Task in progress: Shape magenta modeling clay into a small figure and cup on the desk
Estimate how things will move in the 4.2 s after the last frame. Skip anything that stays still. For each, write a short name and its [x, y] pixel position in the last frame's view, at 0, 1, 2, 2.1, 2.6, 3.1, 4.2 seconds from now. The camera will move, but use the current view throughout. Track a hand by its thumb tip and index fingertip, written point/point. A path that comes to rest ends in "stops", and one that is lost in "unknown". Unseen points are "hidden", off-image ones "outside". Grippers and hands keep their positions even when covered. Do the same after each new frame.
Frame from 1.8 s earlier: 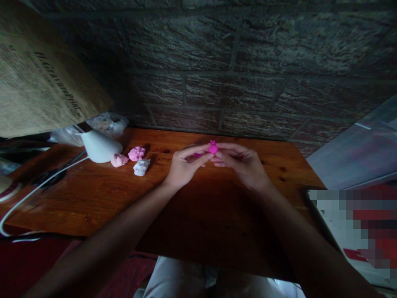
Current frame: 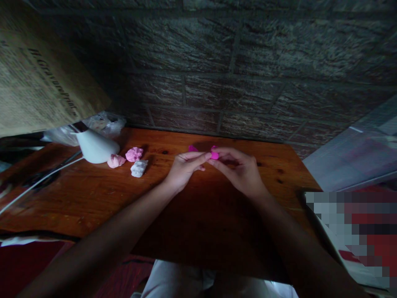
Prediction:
left hand: [212, 156]/[211, 154] [215, 160]/[213, 155] [212, 159]/[214, 151] [213, 163]/[215, 150] [214, 162]/[215, 154] [216, 163]/[215, 155] [216, 166]/[219, 158]
right hand: [210, 163]/[209, 153] [207, 169]/[213, 142] [218, 158]/[215, 146] [217, 158]/[215, 146] [217, 158]/[214, 146] [218, 155]/[214, 148] [218, 155]/[215, 152]

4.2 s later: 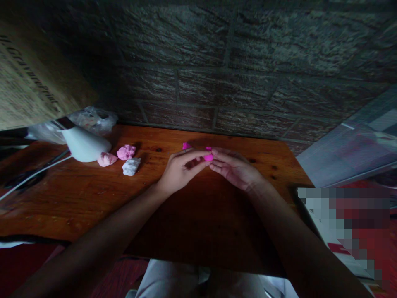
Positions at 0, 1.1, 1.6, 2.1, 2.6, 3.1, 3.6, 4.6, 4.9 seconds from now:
small magenta clay figure: [208, 156] [233, 148] stops
large oblong magenta clay lump: [187, 147] [187, 147] [187, 147] [192, 152] [195, 150] [193, 163] [200, 156] [197, 153] [198, 165]
left hand: [210, 163]/[213, 155] [208, 166]/[212, 154] [207, 164]/[210, 153] [195, 160]/[191, 141] [202, 151]/[195, 150] [203, 167]/[195, 169] [200, 157]/[199, 163] [198, 163]/[200, 160] [201, 172]/[203, 168]
right hand: [211, 152]/[208, 149] [232, 150]/[232, 145] [231, 154]/[233, 144] [197, 172]/[202, 179] [209, 161]/[209, 161] [218, 149]/[217, 147] [199, 157]/[195, 154] [199, 163]/[196, 157] [203, 173]/[198, 169]

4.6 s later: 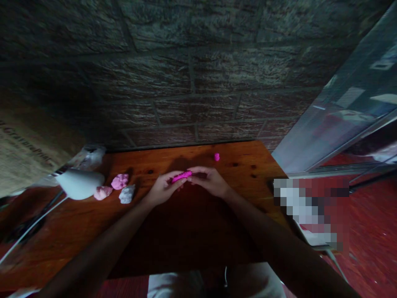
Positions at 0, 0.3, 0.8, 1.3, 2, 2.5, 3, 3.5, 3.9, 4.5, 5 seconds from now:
large oblong magenta clay lump: [182, 176] [184, 184] [182, 190] [180, 186] [180, 180] [181, 185] [177, 185] [171, 177] [168, 172] stops
small magenta clay piece: hidden hidden hidden hidden hidden hidden [210, 163] [194, 181] [196, 176] [192, 178] [189, 177]
left hand: [186, 181]/[188, 176] [190, 188]/[192, 184] [188, 194]/[190, 188] [188, 188]/[187, 177] [186, 182]/[185, 177] [189, 187]/[189, 180] [185, 185]/[184, 182] [190, 182]/[186, 166] [199, 181]/[197, 169] [193, 181]/[193, 176] [191, 179]/[191, 176]
right hand: [186, 181]/[184, 175] [192, 188]/[187, 185] [190, 191]/[187, 189] [188, 188]/[185, 177] [187, 182]/[187, 177] [191, 186]/[186, 189] [207, 161]/[205, 163] [195, 181]/[191, 174] [196, 178]/[194, 173] [193, 176]/[191, 173] [191, 177]/[190, 177]

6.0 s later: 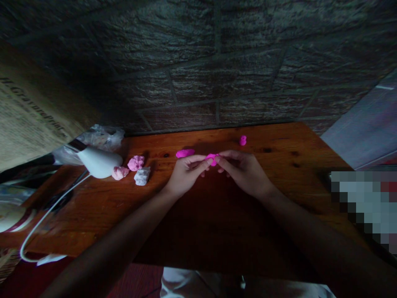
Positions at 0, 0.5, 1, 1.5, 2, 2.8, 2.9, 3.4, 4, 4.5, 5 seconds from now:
small magenta clay piece: [213, 159] [213, 158] [215, 155] [214, 157] [213, 157] [215, 159] [215, 159] [221, 154] [214, 157] stops
right hand: [213, 159]/[210, 160] [208, 167]/[206, 167] [212, 162]/[210, 159] [213, 160]/[211, 153] [211, 162]/[209, 154] [211, 161]/[211, 162] [211, 161]/[212, 163] [217, 151]/[218, 155] [215, 156]/[210, 157] [214, 162]/[211, 158] [215, 159]/[213, 157]

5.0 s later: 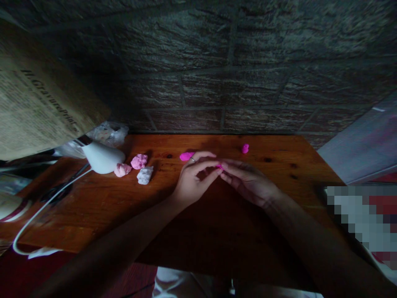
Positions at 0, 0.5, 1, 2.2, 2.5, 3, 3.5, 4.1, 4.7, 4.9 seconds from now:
small magenta clay piece: [220, 166] [232, 162] [227, 164] [230, 164] [228, 167] [230, 170] [232, 172] [230, 173] [225, 169] [220, 170]
left hand: [220, 171]/[223, 165] [209, 158]/[212, 158] [211, 160]/[213, 162] [216, 163]/[219, 165] [216, 162]/[218, 168] [214, 161]/[218, 166] [215, 162]/[217, 169] [215, 163]/[217, 169] [224, 177]/[226, 162] [221, 174]/[224, 166]
right hand: [222, 166]/[219, 163] [222, 164]/[221, 167] [225, 158]/[218, 163] [229, 154]/[219, 156] [227, 161]/[223, 166] [224, 163]/[225, 171] [225, 167]/[221, 157] [223, 168]/[219, 163] [224, 165]/[219, 152] [221, 166]/[216, 156]

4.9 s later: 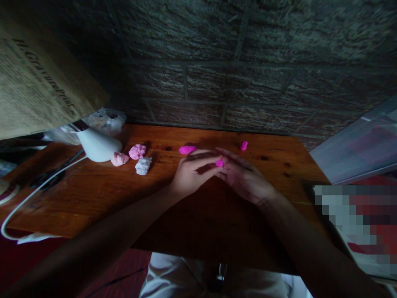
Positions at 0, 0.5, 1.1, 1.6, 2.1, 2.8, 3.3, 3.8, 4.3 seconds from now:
small magenta clay piece: [220, 163] [218, 166] [220, 163] [223, 168] [226, 171] [230, 172] [229, 172] [222, 165] [218, 163]
left hand: [221, 167]/[224, 160] [222, 170]/[225, 161] [224, 172]/[229, 158] [223, 173]/[226, 162] [219, 169]/[222, 163] [225, 191]/[227, 168] [228, 188]/[229, 172] [224, 168]/[226, 165] [220, 162]/[221, 165]
right hand: [222, 159]/[217, 150] [218, 163]/[216, 153] [220, 161]/[218, 157] [221, 165]/[222, 155] [223, 170]/[223, 173] [227, 162]/[228, 165] [227, 176]/[227, 176] [219, 168]/[219, 160] [221, 160]/[217, 160]

